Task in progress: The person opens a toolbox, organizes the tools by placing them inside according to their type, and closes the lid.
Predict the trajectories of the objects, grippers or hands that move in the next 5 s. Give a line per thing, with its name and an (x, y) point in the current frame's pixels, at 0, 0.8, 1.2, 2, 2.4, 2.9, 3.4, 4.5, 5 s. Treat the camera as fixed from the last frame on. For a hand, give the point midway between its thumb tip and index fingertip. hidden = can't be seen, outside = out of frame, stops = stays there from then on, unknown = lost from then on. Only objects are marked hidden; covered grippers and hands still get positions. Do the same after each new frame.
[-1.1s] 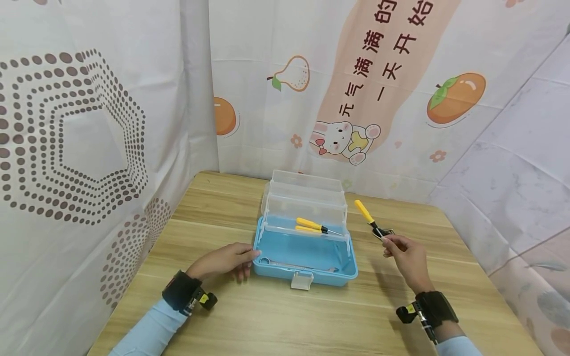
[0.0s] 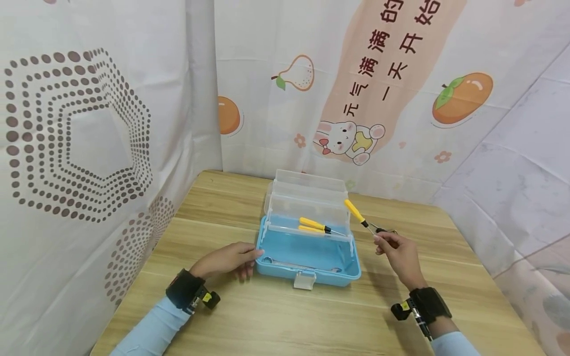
yellow-handled screwdriver: (362, 220) (350, 220) (340, 224) (324, 222) stops
right hand: (382, 239) (373, 239) (367, 239) (354, 232) (372, 233) (420, 262) (416, 265) (417, 268) (420, 263)

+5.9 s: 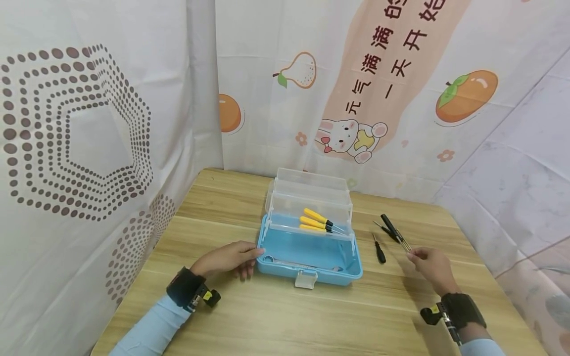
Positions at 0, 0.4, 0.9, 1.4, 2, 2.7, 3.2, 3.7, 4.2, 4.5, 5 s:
large black screwdriver: (394, 229) (391, 227) (390, 225) (385, 221) (382, 219) (377, 216) (373, 214) (371, 211) (366, 210) (362, 207) (356, 204)
right hand: (417, 256) (413, 253) (411, 250) (407, 246) (402, 242) (398, 238) (395, 235) (393, 231) (388, 228) (384, 225) (379, 221)

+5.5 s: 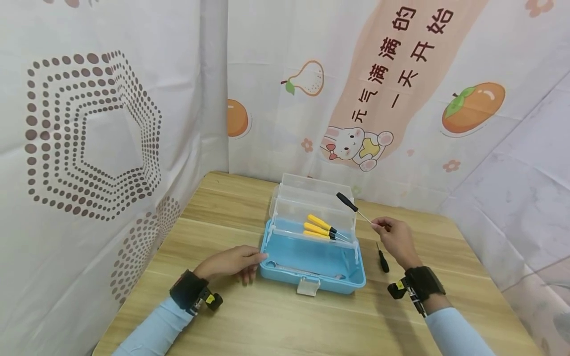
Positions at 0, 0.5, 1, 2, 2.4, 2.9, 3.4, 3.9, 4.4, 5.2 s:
large black screwdriver: (355, 209) (345, 205) (340, 203) (328, 204) stops
right hand: (379, 225) (371, 221) (366, 217) (358, 209) (386, 225) (415, 256) (406, 251) (404, 256) (409, 261) (412, 258)

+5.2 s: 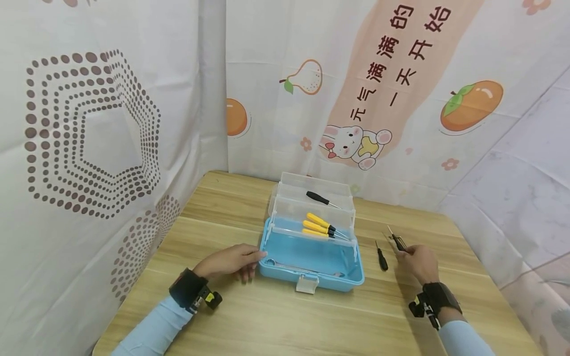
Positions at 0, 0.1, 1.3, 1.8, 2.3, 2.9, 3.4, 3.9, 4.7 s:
small black screwdriver: (395, 238) (394, 237) (393, 234) (393, 232) (391, 229) (388, 226) (385, 224) (384, 221) (380, 216)
right hand: (410, 256) (410, 256) (408, 249) (406, 247) (404, 244) (401, 239) (398, 237) (396, 234) (392, 228)

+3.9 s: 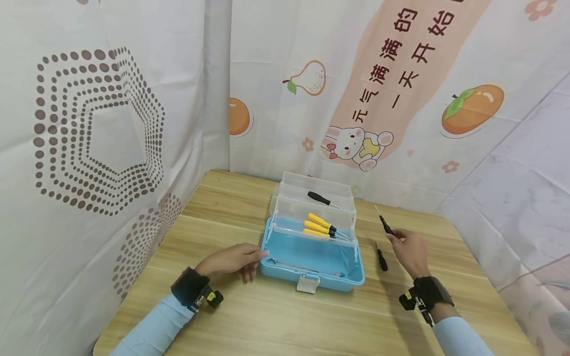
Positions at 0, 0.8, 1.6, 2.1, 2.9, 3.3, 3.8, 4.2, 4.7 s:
small black screwdriver: (385, 222) (381, 217) (374, 210) (369, 207) (359, 203) (356, 201) (346, 201) (340, 202) (333, 204)
right hand: (397, 235) (392, 230) (386, 222) (381, 219) (372, 214) (369, 212) (361, 211) (356, 209) (350, 207)

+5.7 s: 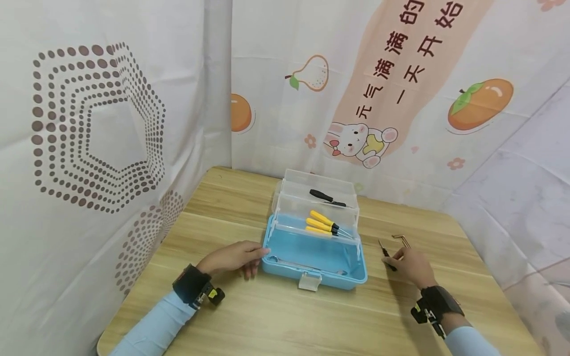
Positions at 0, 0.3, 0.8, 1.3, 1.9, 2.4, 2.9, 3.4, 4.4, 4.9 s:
small black screwdriver: (387, 255) (383, 257) (388, 255) (395, 249) (397, 246) (398, 242) (397, 237) (396, 232) (396, 229) (395, 228)
right hand: (395, 263) (398, 267) (403, 268) (409, 263) (411, 259) (411, 254) (411, 250) (409, 246) (408, 242) (407, 241)

